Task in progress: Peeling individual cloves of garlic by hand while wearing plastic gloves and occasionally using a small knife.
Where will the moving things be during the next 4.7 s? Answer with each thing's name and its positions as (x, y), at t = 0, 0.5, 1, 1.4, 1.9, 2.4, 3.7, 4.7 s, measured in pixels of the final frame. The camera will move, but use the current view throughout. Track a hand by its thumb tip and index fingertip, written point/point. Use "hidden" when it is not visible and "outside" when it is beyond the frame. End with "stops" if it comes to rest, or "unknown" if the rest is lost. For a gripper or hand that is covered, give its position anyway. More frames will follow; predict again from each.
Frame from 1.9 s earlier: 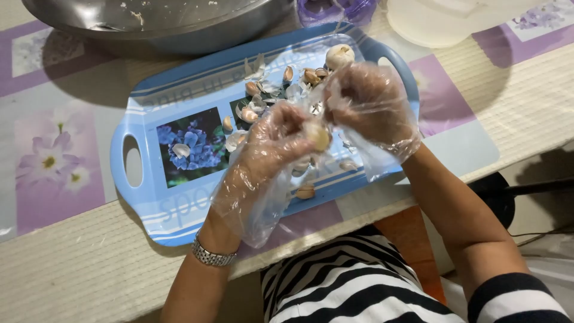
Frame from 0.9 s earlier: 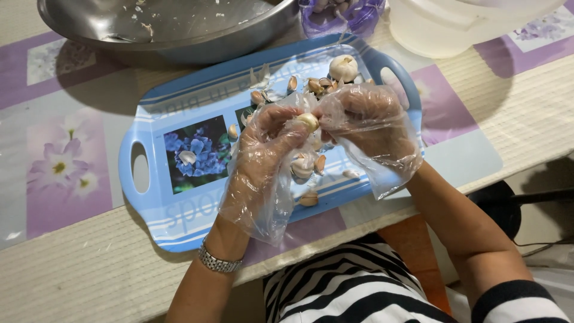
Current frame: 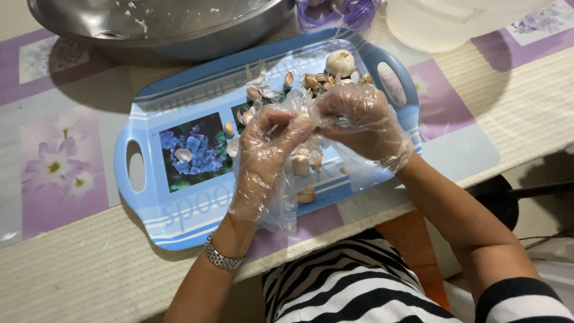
left hand: (313, 120)/(297, 117) (305, 118)/(296, 106) (305, 133)/(303, 112) (287, 117)/(297, 106) (290, 108)/(289, 99) (298, 115)/(289, 102) (298, 119)/(301, 109) (312, 123)/(296, 109)
right hand: (308, 126)/(319, 118) (316, 112)/(319, 123) (345, 74)/(343, 97) (318, 127)/(313, 112) (306, 125)/(303, 109) (303, 116)/(313, 104) (357, 84)/(320, 102) (320, 111)/(320, 100)

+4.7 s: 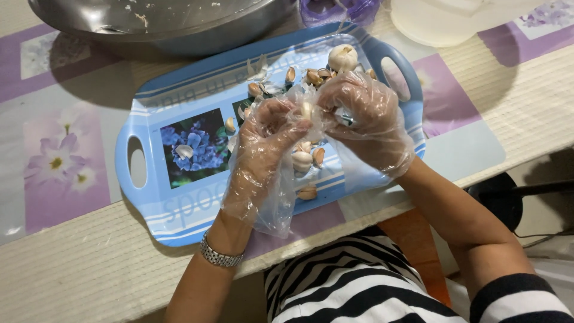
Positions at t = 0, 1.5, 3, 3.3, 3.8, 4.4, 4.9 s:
pale garlic clove: (306, 111) (309, 119) (314, 112) (310, 116) (313, 117) (316, 121) (312, 126)
left hand: (313, 120)/(297, 106) (306, 122)/(306, 111) (314, 125)/(307, 102) (316, 132)/(309, 96) (326, 133)/(313, 102) (315, 134)/(306, 117) (313, 131)/(304, 119)
right hand: (321, 108)/(321, 97) (333, 101)/(328, 101) (320, 122)/(318, 111) (331, 106)/(324, 105) (314, 121)/(323, 108) (383, 93)/(328, 105) (322, 134)/(324, 124)

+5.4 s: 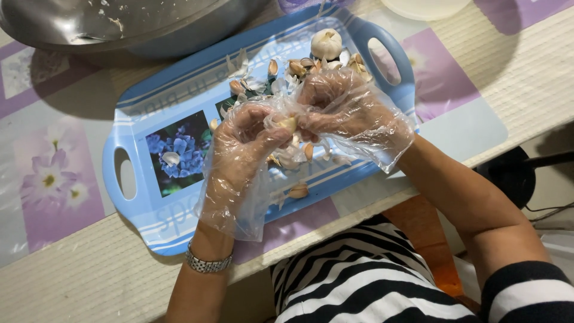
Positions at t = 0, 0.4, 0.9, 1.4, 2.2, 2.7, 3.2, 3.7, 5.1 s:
pale garlic clove: (287, 125) (288, 123) (282, 118) (257, 116) (244, 107) (245, 115) (254, 115) (246, 121) (251, 118)
small black-handled knife: hidden hidden hidden (279, 52) (262, 117) (261, 117) (267, 104) (268, 116) (273, 93)
left hand: (292, 128)/(281, 118) (286, 124)/(279, 115) (284, 133)/(270, 100) (250, 128)/(255, 104) (238, 116)/(247, 99) (246, 116)/(263, 107) (253, 124)/(245, 98) (253, 122)/(251, 103) (248, 121)/(247, 106)
right hand: (293, 132)/(292, 121) (298, 122)/(294, 116) (337, 109)/(334, 103) (310, 84)/(305, 87) (291, 138)/(265, 94) (285, 133)/(254, 95) (281, 127)/(253, 97) (286, 127)/(257, 104) (290, 108)/(283, 122)

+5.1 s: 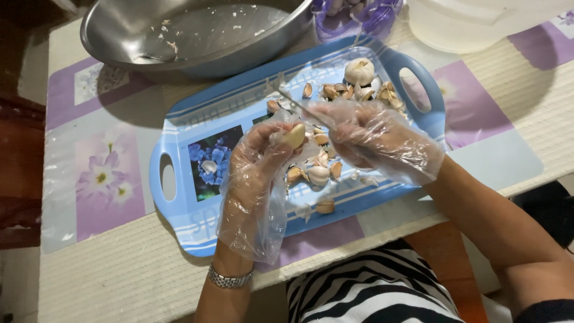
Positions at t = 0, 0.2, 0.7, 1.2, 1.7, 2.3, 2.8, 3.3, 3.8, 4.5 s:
pale garlic clove: (294, 136) (293, 138) (294, 139) (295, 136) (283, 127) (279, 129) (277, 134) (281, 129) (281, 129) (294, 141)
small black-handled knife: (315, 116) (308, 128) (305, 129) (314, 127) (302, 150) (296, 156) (306, 127) (301, 144) (296, 142) (304, 134)
left hand: (293, 140)/(291, 126) (292, 141)/(290, 125) (292, 140)/(292, 124) (291, 138)/(293, 121) (271, 138)/(283, 117) (267, 144)/(273, 112) (266, 132)/(271, 116) (278, 124)/(288, 121) (283, 122)/(292, 118) (285, 137)/(287, 132)
right hand: (329, 130)/(321, 142) (338, 134)/(333, 142) (333, 137)/(308, 134) (332, 139)/(308, 121) (325, 154)/(296, 126) (327, 158)/(296, 118) (325, 138)/(298, 123) (318, 156)/(296, 132) (316, 154)/(293, 128) (317, 147)/(298, 129)

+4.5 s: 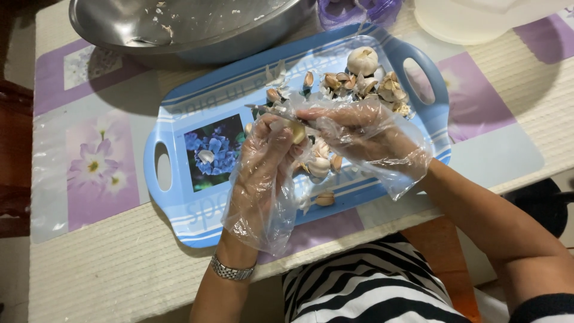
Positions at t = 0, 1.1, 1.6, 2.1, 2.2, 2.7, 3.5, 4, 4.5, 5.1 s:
pale garlic clove: (296, 131) (289, 120) (286, 122) (287, 121) (288, 121) (297, 130) (302, 126) (297, 121) (294, 121) (291, 124)
small black-handled knife: (307, 124) (303, 136) (301, 135) (300, 132) (301, 133) (305, 114) (313, 118) (309, 134) (304, 129) (308, 137)
left hand: (288, 127)/(289, 121) (283, 124)/(286, 108) (284, 129)/(283, 110) (291, 127)/(290, 109) (292, 126)/(291, 109) (288, 130)/(293, 117) (298, 139)/(297, 115) (294, 141)/(291, 110) (286, 136)/(281, 116) (298, 143)/(283, 115)
right hand: (320, 137)/(301, 118) (327, 146)/(303, 117) (326, 141)/(300, 116) (321, 138)/(295, 121) (320, 137)/(293, 122) (334, 130)/(310, 110) (327, 138)/(307, 128) (331, 147)/(304, 112) (323, 141)/(304, 125) (331, 149)/(300, 114)

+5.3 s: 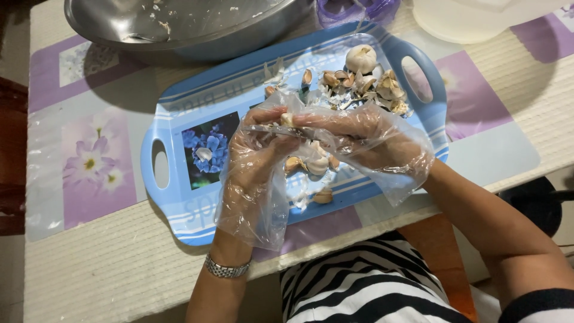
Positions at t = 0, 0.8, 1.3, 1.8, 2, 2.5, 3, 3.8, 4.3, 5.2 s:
pale garlic clove: (288, 121) (301, 125) (294, 116) (289, 119) (288, 118) (287, 119) (299, 130) (302, 124) (301, 124) (298, 120)
small black-handled knife: (303, 134) (317, 106) (307, 130) (304, 132) (304, 131) (302, 130) (309, 125) (315, 108) (326, 126) (312, 128)
left hand: (294, 143)/(278, 114) (303, 145)/(296, 109) (294, 135)/(290, 103) (297, 134)/(286, 113) (293, 133)/(286, 116) (292, 132)/(284, 115) (293, 138)/(290, 114) (302, 144)/(298, 111) stops
right hand: (323, 145)/(300, 123) (342, 124)/(325, 113) (324, 141)/(303, 110) (325, 143)/(303, 114) (326, 139)/(302, 115) (321, 138)/(301, 116) (324, 134)/(306, 114) (334, 123)/(317, 112) (342, 133)/(312, 98) (328, 141)/(308, 106)

